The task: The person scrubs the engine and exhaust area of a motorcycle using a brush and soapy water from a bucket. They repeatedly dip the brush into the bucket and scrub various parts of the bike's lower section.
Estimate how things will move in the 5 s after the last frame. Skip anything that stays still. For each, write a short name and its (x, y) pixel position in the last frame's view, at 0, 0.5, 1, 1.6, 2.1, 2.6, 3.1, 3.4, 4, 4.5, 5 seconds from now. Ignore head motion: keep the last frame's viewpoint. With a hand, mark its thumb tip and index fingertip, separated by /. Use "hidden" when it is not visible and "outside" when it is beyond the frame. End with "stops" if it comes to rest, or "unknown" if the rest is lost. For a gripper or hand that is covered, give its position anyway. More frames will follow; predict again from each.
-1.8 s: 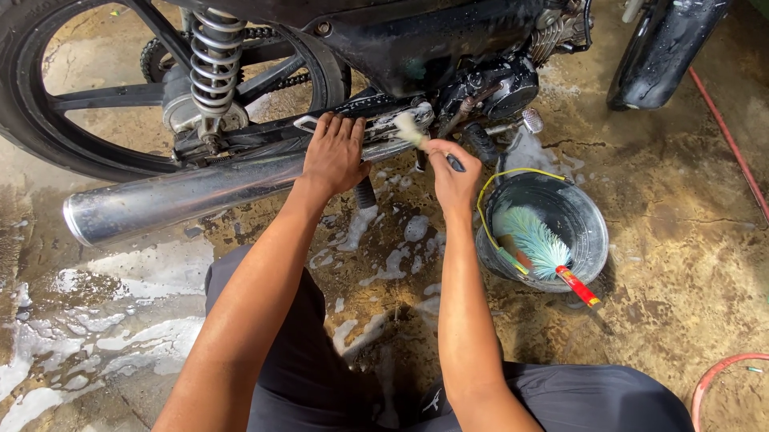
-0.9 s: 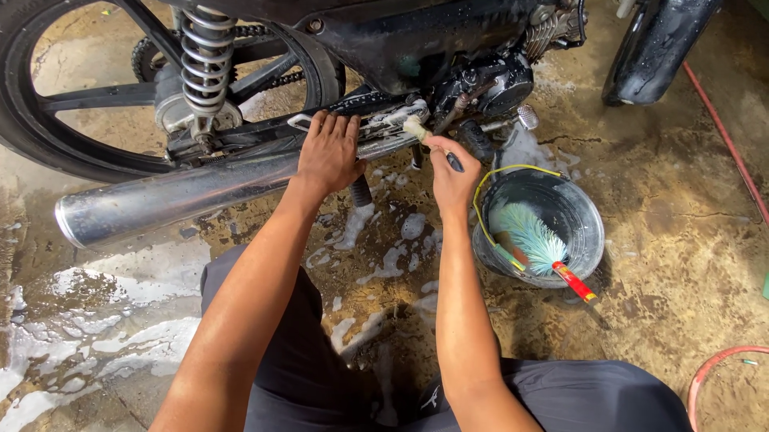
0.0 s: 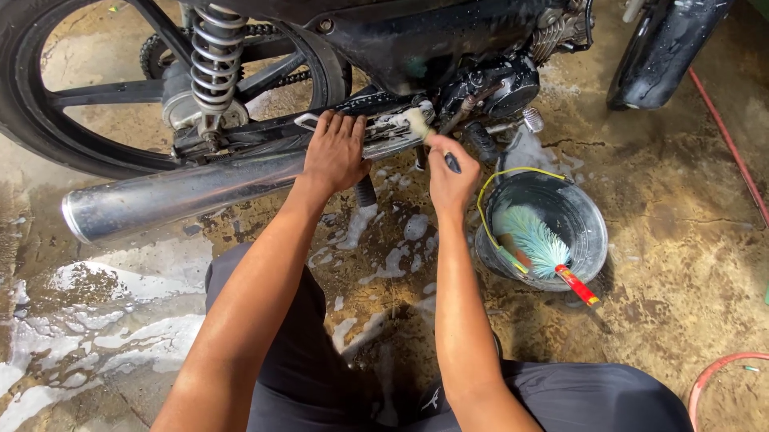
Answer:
small paintbrush with pale bristles and dark handle tip: (433, 140) (431, 146) (421, 148) (423, 142) (411, 156) (399, 157) (393, 154) (396, 150) (384, 151) (428, 149) (398, 156)
left hand: (373, 168)/(362, 119) (373, 167)/(362, 119) (374, 167)/(362, 120) (374, 168)/(362, 120) (374, 166)/(362, 118) (360, 170)/(351, 114) (334, 159)/(338, 123) (337, 160)/(338, 128) (338, 156)/(334, 128) stops
right hand: (435, 151)/(427, 140) (432, 156)/(425, 143) (427, 154)/(420, 144) (426, 155)/(416, 145) (412, 161)/(402, 149) (406, 162)/(399, 151) (401, 164)/(394, 152) (395, 163)/(387, 152) (396, 160)/(387, 148) (427, 157)/(419, 147) (407, 165)/(402, 151)

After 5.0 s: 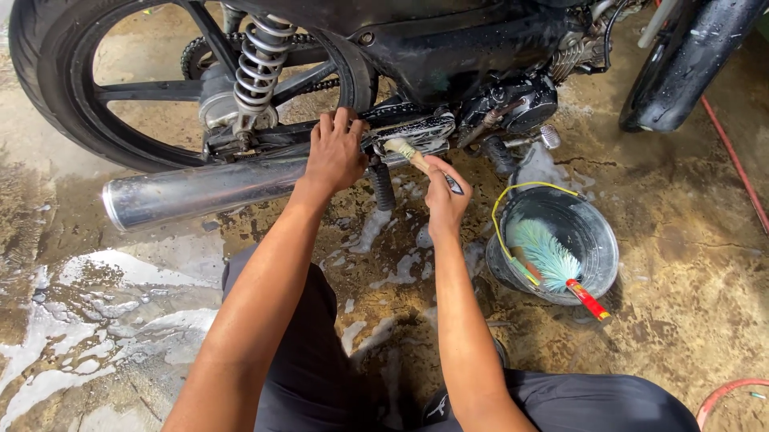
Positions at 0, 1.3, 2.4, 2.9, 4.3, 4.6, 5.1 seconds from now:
small paintbrush with pale bristles and dark handle tip: (422, 163) (418, 163) (419, 172) (429, 166) (550, 249) (538, 245) (609, 214)
left hand: (364, 161)/(360, 133) (361, 162)/(359, 134) (362, 162)/(359, 136) (356, 158)/(359, 134) (529, 246)/(535, 231) (531, 246)/(549, 216) (531, 234)/(554, 191)
right hand: (431, 173)/(426, 159) (431, 170)/(423, 159) (428, 177)/(425, 167) (437, 172)/(433, 161) (540, 249)/(538, 243) (533, 248)/(528, 243) (616, 215)/(609, 206)

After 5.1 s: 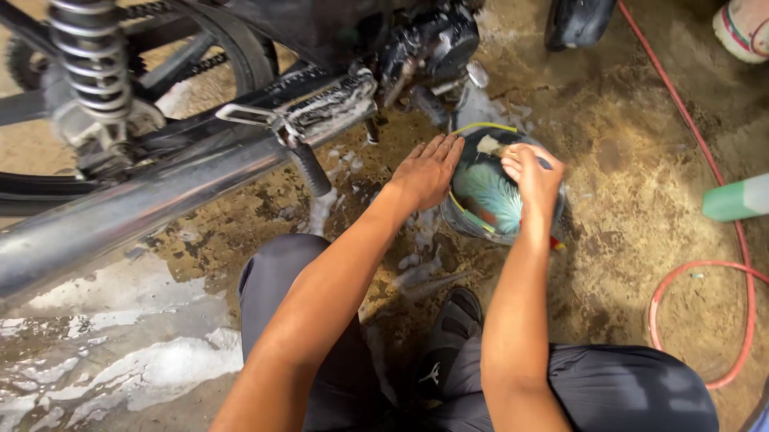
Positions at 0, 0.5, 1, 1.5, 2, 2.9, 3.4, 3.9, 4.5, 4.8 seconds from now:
small paintbrush with pale bristles and dark handle tip: (511, 152) (388, 82) (333, 81) (360, 91) (362, 87) (349, 94) (334, 99) (321, 95) (312, 92) (329, 94)
left hand: (443, 190)/(456, 140) (355, 158)/(345, 98) (342, 171)/(319, 112) (311, 160)/(301, 119) (295, 150)/(276, 118) (292, 137)/(271, 129) stops
right hand: (516, 152)/(509, 145) (388, 84)/(382, 71) (341, 87)/(330, 75) (364, 93)/(352, 83) (364, 93)/(349, 83) (353, 110)/(339, 105) (339, 107)/(321, 103) (330, 108)/(313, 102) (324, 108)/(307, 103) (340, 98)/(321, 94)

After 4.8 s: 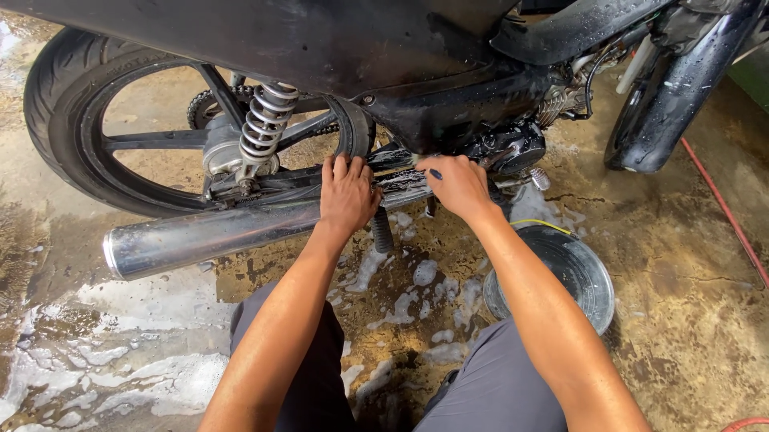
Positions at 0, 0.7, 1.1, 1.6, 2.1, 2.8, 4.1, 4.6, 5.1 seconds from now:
small paintbrush with pale bristles and dark handle tip: (425, 166) (434, 168) (437, 165) (439, 164) (457, 158) (449, 162) (391, 176) (396, 170) (407, 164)
right hand: (434, 171)/(418, 164) (440, 176)/(426, 173) (442, 173)/(427, 173) (443, 171)/(428, 169) (458, 162)/(450, 155) (456, 169)/(442, 163) (404, 181)/(390, 179) (403, 182)/(388, 178) (414, 174)/(401, 169)

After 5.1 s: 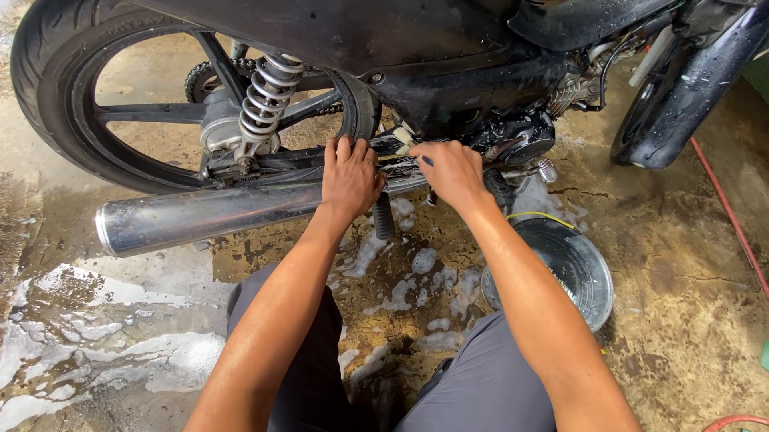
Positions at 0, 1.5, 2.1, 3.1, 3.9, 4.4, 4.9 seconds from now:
small paintbrush with pale bristles and dark handle tip: (415, 148) (409, 152) (407, 157) (411, 153) (435, 152) (447, 149) (523, 175)
left hand: (383, 177)/(368, 162) (383, 178)/(369, 163) (382, 178)/(367, 164) (383, 178)/(368, 164) (382, 178)/(367, 165) (407, 198)/(402, 172) (458, 231)/(465, 196)
right hand: (421, 159)/(408, 153) (420, 158)/(407, 155) (419, 163)/(402, 157) (423, 162)/(408, 157) (442, 158)/(429, 155) (455, 153)/(441, 148) (523, 170)/(523, 162)

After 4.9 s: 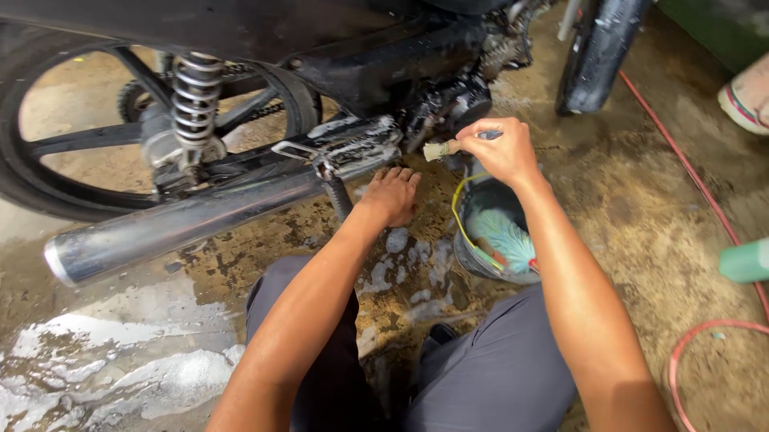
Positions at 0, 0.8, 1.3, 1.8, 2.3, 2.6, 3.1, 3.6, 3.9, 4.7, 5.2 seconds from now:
small paintbrush with pale bristles and dark handle tip: (460, 144) (491, 222) (478, 221) (514, 186) (401, 162) (334, 164) (309, 166) (306, 162) (310, 151) (309, 156) (310, 159)
left hand: (416, 211)/(418, 176) (467, 228)/(476, 214) (455, 239)/(478, 208) (433, 229)/(452, 188) (319, 183)/(324, 137) (264, 166)/(258, 141) (271, 147)/(273, 146) stops
right hand: (459, 140)/(458, 132) (486, 227)/(483, 220) (474, 221)/(470, 220) (515, 185)/(510, 183) (405, 158)/(398, 153) (338, 161)/(325, 158) (310, 170)/(298, 165) (302, 166)/(297, 161) (306, 157)/(302, 154) (310, 162)/(303, 157) (310, 163)/(303, 162)

